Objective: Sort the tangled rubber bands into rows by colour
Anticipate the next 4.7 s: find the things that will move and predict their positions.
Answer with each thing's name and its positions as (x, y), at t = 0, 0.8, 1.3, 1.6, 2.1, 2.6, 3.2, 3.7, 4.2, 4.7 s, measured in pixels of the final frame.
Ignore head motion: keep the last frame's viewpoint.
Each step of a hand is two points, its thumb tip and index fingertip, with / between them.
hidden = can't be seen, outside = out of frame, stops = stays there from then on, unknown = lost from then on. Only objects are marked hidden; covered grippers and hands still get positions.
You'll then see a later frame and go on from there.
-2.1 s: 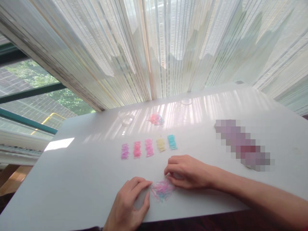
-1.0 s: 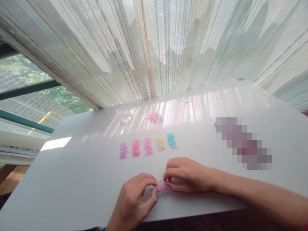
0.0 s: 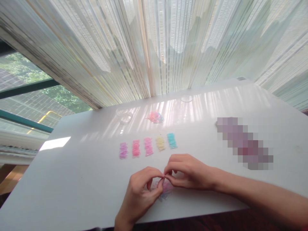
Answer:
pink rubber band: (164, 176) (155, 173) (157, 171) (161, 172) (161, 171) (162, 159) (155, 155) hidden hidden hidden
pink rubber band: hidden hidden hidden hidden hidden hidden hidden hidden (162, 180) (166, 172)
left hand: (160, 179)/(164, 178) (149, 175)/(152, 175) (151, 173)/(155, 174) (156, 175)/(160, 175) (155, 173)/(159, 174) (156, 160)/(158, 161) (153, 157)/(155, 156) (157, 181)/(160, 180) (158, 180)/(162, 183) (160, 178)/(162, 178)
right hand: (166, 176)/(166, 179) (169, 168)/(169, 172) (167, 179)/(164, 175) (166, 172)/(165, 173) (167, 170)/(167, 173) (170, 160)/(170, 164) (173, 162)/(173, 165) (171, 179)/(170, 178) (170, 180)/(166, 179) (173, 169)/(173, 171)

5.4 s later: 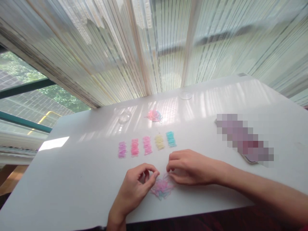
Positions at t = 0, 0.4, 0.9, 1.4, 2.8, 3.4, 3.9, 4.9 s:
pink rubber band: (162, 174) (159, 171) (162, 171) (162, 172) (151, 153) hidden hidden hidden
yellow rubber band: hidden hidden hidden hidden hidden hidden (155, 181) (161, 169)
left hand: (156, 172)/(157, 176) (153, 171)/(154, 171) (161, 175)/(159, 173) (161, 174)/(160, 167) (149, 156)/(151, 153) (147, 187)/(151, 187) (149, 181)/(153, 183) (155, 173)/(158, 174)
right hand: (173, 174)/(170, 174) (173, 176)/(169, 179) (166, 173)/(162, 169) (167, 171)/(162, 175) (172, 159)/(172, 163) (169, 180)/(170, 181) (165, 182)/(161, 177) (166, 168)/(167, 172)

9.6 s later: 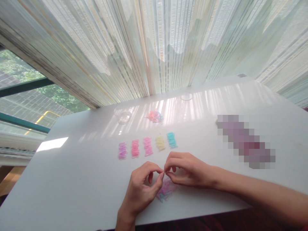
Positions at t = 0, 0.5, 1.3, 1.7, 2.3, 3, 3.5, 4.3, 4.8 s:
yellow rubber band: (164, 171) (165, 173) (161, 146) hidden hidden hidden hidden hidden hidden
light purple rubber band: hidden hidden hidden hidden (153, 191) (147, 190) (161, 173) (158, 173) (162, 172)
left hand: (161, 174)/(162, 174) (160, 174)/(162, 176) (156, 147)/(158, 145) (147, 179)/(153, 174) (145, 190)/(150, 193) (142, 190)/(146, 192) (156, 175)/(159, 176) (152, 175)/(154, 177) (157, 175)/(160, 177)
right hand: (171, 173)/(167, 175) (170, 173)/(170, 175) (175, 164)/(173, 166) (169, 168)/(170, 169) (169, 182)/(167, 181) (168, 180)/(164, 179) (166, 173)/(164, 173) (168, 176)/(166, 178) (167, 172)/(166, 174)

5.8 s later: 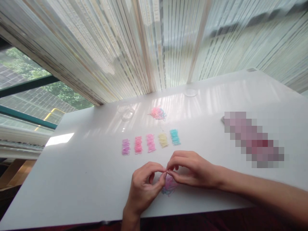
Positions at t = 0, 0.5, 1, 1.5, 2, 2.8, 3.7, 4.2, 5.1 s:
light purple rubber band: (167, 171) (166, 171) (166, 170) (166, 171) (152, 161) (134, 147) (150, 153) (164, 164) (164, 164)
left hand: (164, 172)/(166, 173) (164, 173)/(166, 172) (162, 174)/(165, 175) (160, 173)/(163, 173) (148, 163)/(149, 162) (132, 149)/(132, 148) (146, 154)/(146, 154) (159, 167)/(158, 167) (159, 165)/(161, 162)
right hand: (169, 172)/(169, 173) (169, 173)/(167, 174) (171, 169)/(170, 173) (171, 171)/(171, 174) (171, 167)/(168, 169) (171, 166)/(169, 171) (171, 165)/(168, 168) (171, 161)/(169, 163) (170, 163)/(168, 165)

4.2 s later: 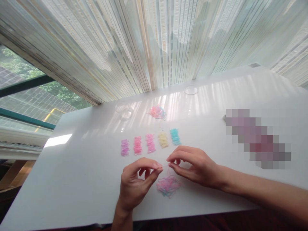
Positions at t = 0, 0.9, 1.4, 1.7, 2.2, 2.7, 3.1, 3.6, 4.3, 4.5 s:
light purple rubber band: (165, 166) (164, 165) (164, 163) (154, 160) (149, 153) (150, 153) (134, 152) (129, 151) hidden hidden
left hand: (158, 168)/(158, 169) (159, 166)/(161, 163) (158, 166)/(161, 167) (150, 163)/(151, 163) (144, 155)/(147, 154) (144, 156)/(147, 153) (131, 154)/(132, 150) (131, 151)/(133, 147) (157, 190)/(161, 179) (159, 188)/(163, 183)
right hand: (171, 163)/(169, 165) (171, 164)/(169, 167) (171, 163)/(169, 165) (171, 163)/(170, 166) (171, 164)/(170, 167) (171, 165)/(170, 168) (172, 164)/(170, 168) (172, 164)/(170, 168) (174, 178)/(170, 178) (175, 186)/(169, 180)

